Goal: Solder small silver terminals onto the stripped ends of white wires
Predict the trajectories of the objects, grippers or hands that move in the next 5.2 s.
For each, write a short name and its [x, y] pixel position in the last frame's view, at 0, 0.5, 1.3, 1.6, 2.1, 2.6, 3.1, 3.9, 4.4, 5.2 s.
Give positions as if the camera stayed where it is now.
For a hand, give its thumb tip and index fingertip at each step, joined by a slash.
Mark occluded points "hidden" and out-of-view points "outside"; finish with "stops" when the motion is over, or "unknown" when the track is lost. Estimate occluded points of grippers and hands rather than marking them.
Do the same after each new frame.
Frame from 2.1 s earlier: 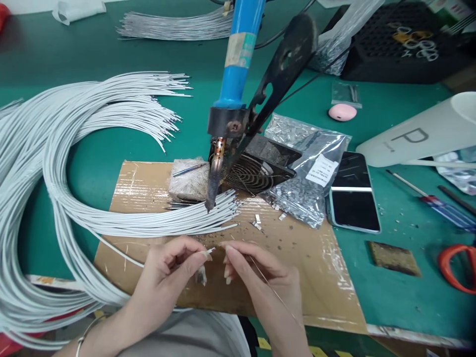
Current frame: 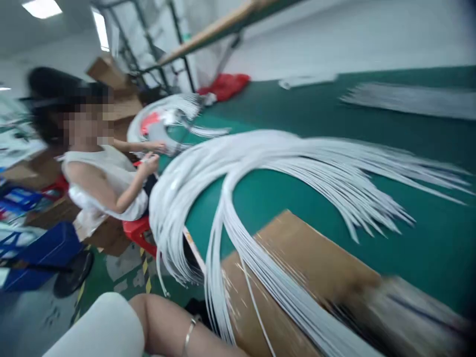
white wire: hidden hidden [272, 300] [283, 303] [279, 305] [288, 305] [286, 300] [288, 299] [285, 300] [301, 310]

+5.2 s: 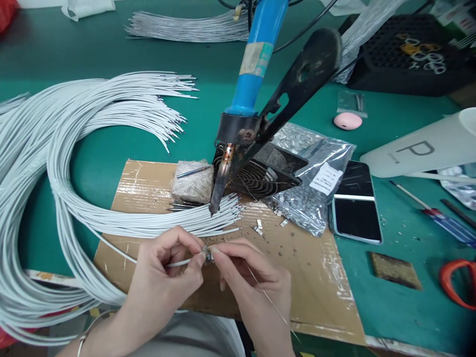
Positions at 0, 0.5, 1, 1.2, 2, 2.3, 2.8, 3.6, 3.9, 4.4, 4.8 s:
white wire: [119, 252] [121, 252] [122, 249] [125, 245] stops
thin solder wire: [269, 298] [267, 292] [265, 285] [266, 283] [268, 275] [268, 275] [266, 273] stops
small silver terminal: [210, 256] [216, 245] [217, 226] [215, 221] [216, 218] stops
left hand: [202, 254]/[199, 262] [204, 247]/[200, 253] [203, 228]/[199, 235] [207, 223]/[203, 230] [208, 215]/[203, 221] stops
right hand: [214, 250]/[209, 254] [253, 249]/[236, 224] [239, 239]/[238, 258] [232, 235]/[234, 252] [230, 230]/[235, 245] [230, 230]/[236, 245] [229, 231]/[236, 245] stops

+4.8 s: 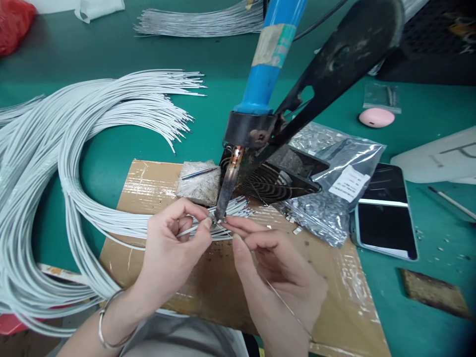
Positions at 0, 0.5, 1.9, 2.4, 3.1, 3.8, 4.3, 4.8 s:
left hand: [209, 220]/[206, 228] [210, 223]/[209, 229] [211, 226]/[210, 231] [210, 226]/[209, 230] [211, 226]/[210, 231] stops
right hand: [232, 239]/[239, 254] [234, 237]/[238, 253] [231, 239]/[236, 251] [229, 240]/[235, 251] [229, 241]/[235, 250] [231, 239]/[234, 248] [229, 239]/[233, 247] [229, 236]/[230, 243]

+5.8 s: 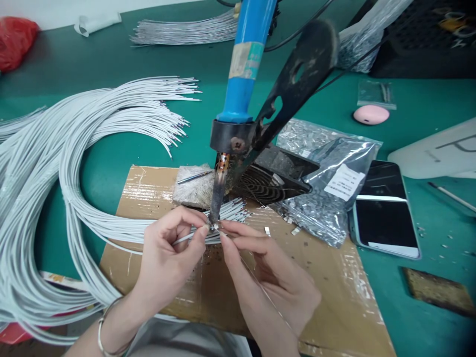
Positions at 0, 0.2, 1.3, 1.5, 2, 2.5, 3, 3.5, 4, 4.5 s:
white wire: [125, 249] [125, 249] [126, 250] [126, 249] [124, 274] stops
white wire: hidden hidden hidden hidden hidden [165, 253] [133, 268] [127, 268] stops
thin solder wire: [264, 292] [264, 291] [262, 291] [261, 290] [313, 310] [363, 330] [345, 331] [273, 308] [270, 311] [269, 311]
small silver terminal: [216, 226] [215, 226] [215, 226] [214, 226] [234, 301] stops
small silver terminal: hidden hidden hidden hidden hidden hidden hidden [217, 269] [217, 274] [219, 280]
left hand: [207, 227]/[208, 234] [207, 226]/[207, 233] [210, 229]/[204, 233] [210, 227]/[203, 232] [193, 277]/[204, 279] [153, 253]/[161, 256] [224, 286]/[218, 297] [216, 262]/[206, 277] [219, 266]/[208, 280] [221, 274]/[203, 279]
right hand: [226, 240]/[225, 248] [224, 240]/[224, 246] [221, 242]/[225, 249] [220, 243]/[224, 250] [423, 267]/[329, 241] [300, 245]/[290, 243] [282, 249]/[282, 250] [220, 266]/[214, 264] [221, 274]/[213, 268] [224, 278]/[214, 272]

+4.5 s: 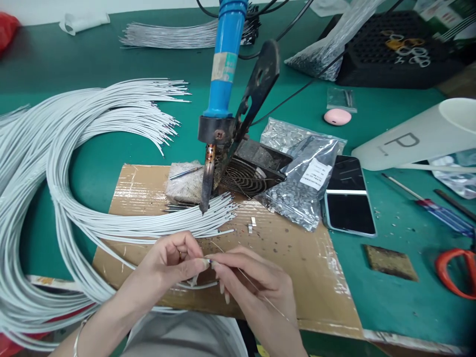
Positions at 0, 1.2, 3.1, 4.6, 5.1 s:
white wire: [121, 259] [120, 261] [118, 271] [115, 271] [109, 267]
thin solder wire: [254, 285] [268, 274] hidden [256, 338] [254, 327]
small silver terminal: [210, 263] [217, 254] [259, 245] stops
red-handled scissors: [460, 271] [460, 271] [390, 318] [227, 325] [346, 300]
left hand: [212, 257]/[196, 266] [207, 254]/[201, 265] [199, 254]/[201, 277] [203, 267]/[204, 293] [186, 256]/[191, 270]
right hand: [215, 261]/[206, 257] [221, 253]/[217, 253] [333, 280]/[350, 293] [224, 281]/[234, 314] unknown

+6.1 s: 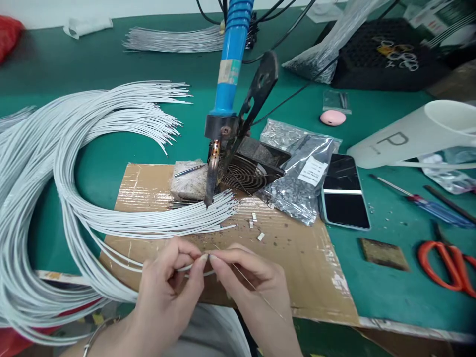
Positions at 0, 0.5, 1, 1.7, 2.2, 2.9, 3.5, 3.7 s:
thin solder wire: [253, 286] [256, 293] [322, 299] [309, 291] [301, 277] [264, 273] stops
small silver terminal: [261, 236] [261, 236] [260, 236] [254, 228] [249, 238] [214, 249] stops
left hand: [197, 254]/[198, 267] [199, 256]/[199, 264] [196, 239]/[197, 253] [198, 241]/[197, 254] [209, 250]/[199, 259] [204, 249]/[205, 261] stops
right hand: [210, 258]/[204, 259] [213, 252]/[207, 266] [267, 234]/[268, 235] [259, 231]/[264, 235] [250, 236]/[252, 239] [217, 243]/[216, 252] stops

